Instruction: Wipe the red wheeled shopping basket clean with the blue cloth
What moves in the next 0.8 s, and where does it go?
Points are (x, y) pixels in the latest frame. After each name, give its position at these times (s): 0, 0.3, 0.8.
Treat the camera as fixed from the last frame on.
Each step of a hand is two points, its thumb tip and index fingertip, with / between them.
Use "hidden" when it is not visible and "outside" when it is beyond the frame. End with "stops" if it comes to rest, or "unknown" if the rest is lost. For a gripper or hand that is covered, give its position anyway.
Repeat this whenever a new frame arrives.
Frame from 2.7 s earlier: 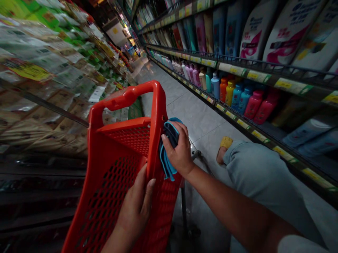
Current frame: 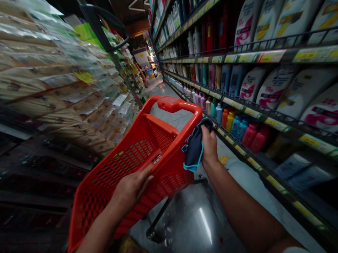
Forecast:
red wheeled shopping basket: (144, 167) (147, 170) (144, 181)
blue cloth: (195, 144) (216, 131) (218, 144)
left hand: (150, 179)/(155, 167) (144, 190)/(151, 178) (161, 199)/(166, 185)
right hand: (203, 123)/(198, 125) (210, 110)/(205, 105) (200, 134)/(190, 134)

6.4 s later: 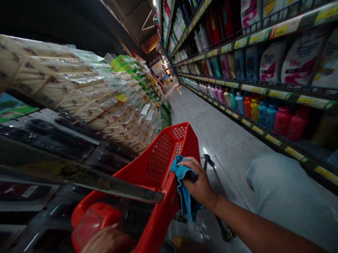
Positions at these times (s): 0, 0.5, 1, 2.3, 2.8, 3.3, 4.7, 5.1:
red wheeled shopping basket: hidden hidden (155, 170) (162, 157) (164, 158) (162, 156) hidden hidden
blue cloth: (184, 183) (182, 189) (176, 182) (199, 160) (211, 143) (209, 145) (219, 141) (216, 165)
right hand: (182, 173)/(178, 165) (181, 188)/(176, 181) (176, 178)/(174, 170) (203, 155)/(202, 148) (214, 138)/(217, 132) (211, 141)/(211, 135) (215, 139)/(210, 133) (207, 152)/(197, 151)

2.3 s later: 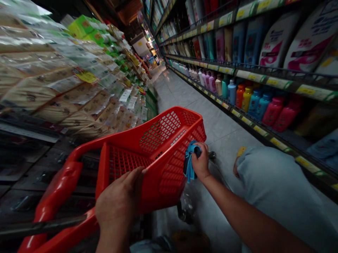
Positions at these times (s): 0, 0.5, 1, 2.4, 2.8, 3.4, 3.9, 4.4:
red wheeled shopping basket: (145, 162) (147, 161) (145, 159) hidden hidden (133, 206) (124, 201) (124, 195)
blue cloth: (191, 158) (204, 139) (202, 141) (219, 140) (212, 168) (169, 149) (175, 172) (164, 198)
left hand: (142, 172)/(140, 171) (141, 168)/(138, 172) (169, 148)/(165, 158) unknown
right hand: (195, 152)/(194, 145) (208, 133)/(211, 126) (204, 136)/(204, 130) (214, 137)/(207, 130) (202, 152)/(190, 151) (166, 167)/(164, 168) (171, 175)/(168, 161) (170, 200)/(161, 196)

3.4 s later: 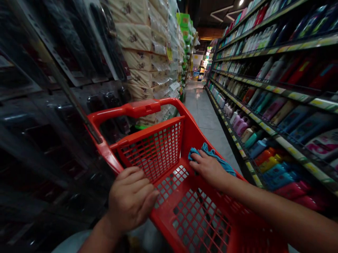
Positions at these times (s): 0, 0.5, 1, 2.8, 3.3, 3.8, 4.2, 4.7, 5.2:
red wheeled shopping basket: (177, 183) (166, 172) (171, 166) (186, 185) (184, 188) (183, 187) (188, 191) (190, 188) (193, 174)
blue cloth: (207, 156) (181, 178) (157, 195) outside outside outside (234, 226) (212, 192) (218, 237)
left hand: (157, 200)/(153, 208) (154, 197)/(150, 211) (154, 199)/(153, 210) (153, 175)/(154, 184) outside/(143, 215) (130, 247)/(148, 211) outside/(220, 247) outside/(213, 222) (227, 204)/(203, 179)
right hand: (194, 168)/(190, 168) (177, 179)/(180, 164) (162, 201)/(156, 191) outside outside outside (243, 241)/(230, 224) (212, 192)/(211, 189) (218, 229)/(216, 210)

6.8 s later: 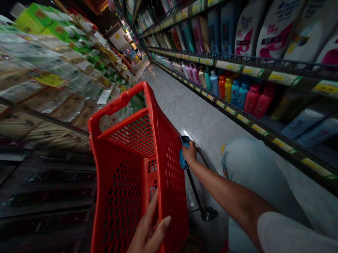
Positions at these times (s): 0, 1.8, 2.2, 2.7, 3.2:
red wheeled shopping basket: (140, 172) (106, 185) (77, 201) (75, 205) (80, 215)
blue cloth: (184, 153) (169, 121) (156, 148) (129, 172) (138, 157)
left hand: (162, 217)/(157, 193) (117, 207)/(119, 189) (134, 192)/(136, 176) unknown
right hand: (183, 145)/(183, 138) (151, 107)/(157, 111) (143, 140)/(143, 145) (126, 161)/(125, 166) (137, 156)/(138, 160)

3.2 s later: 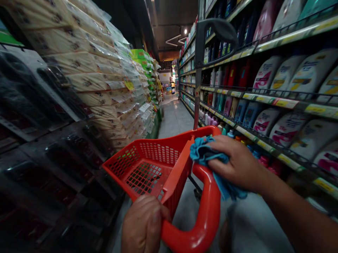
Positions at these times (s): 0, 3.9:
red wheeled shopping basket: (161, 176) (179, 169)
blue cloth: (209, 158) (194, 183)
left hand: (158, 210)/(169, 224) (163, 238)/(156, 216)
right hand: (210, 157)/(206, 160) (193, 187)/(192, 168)

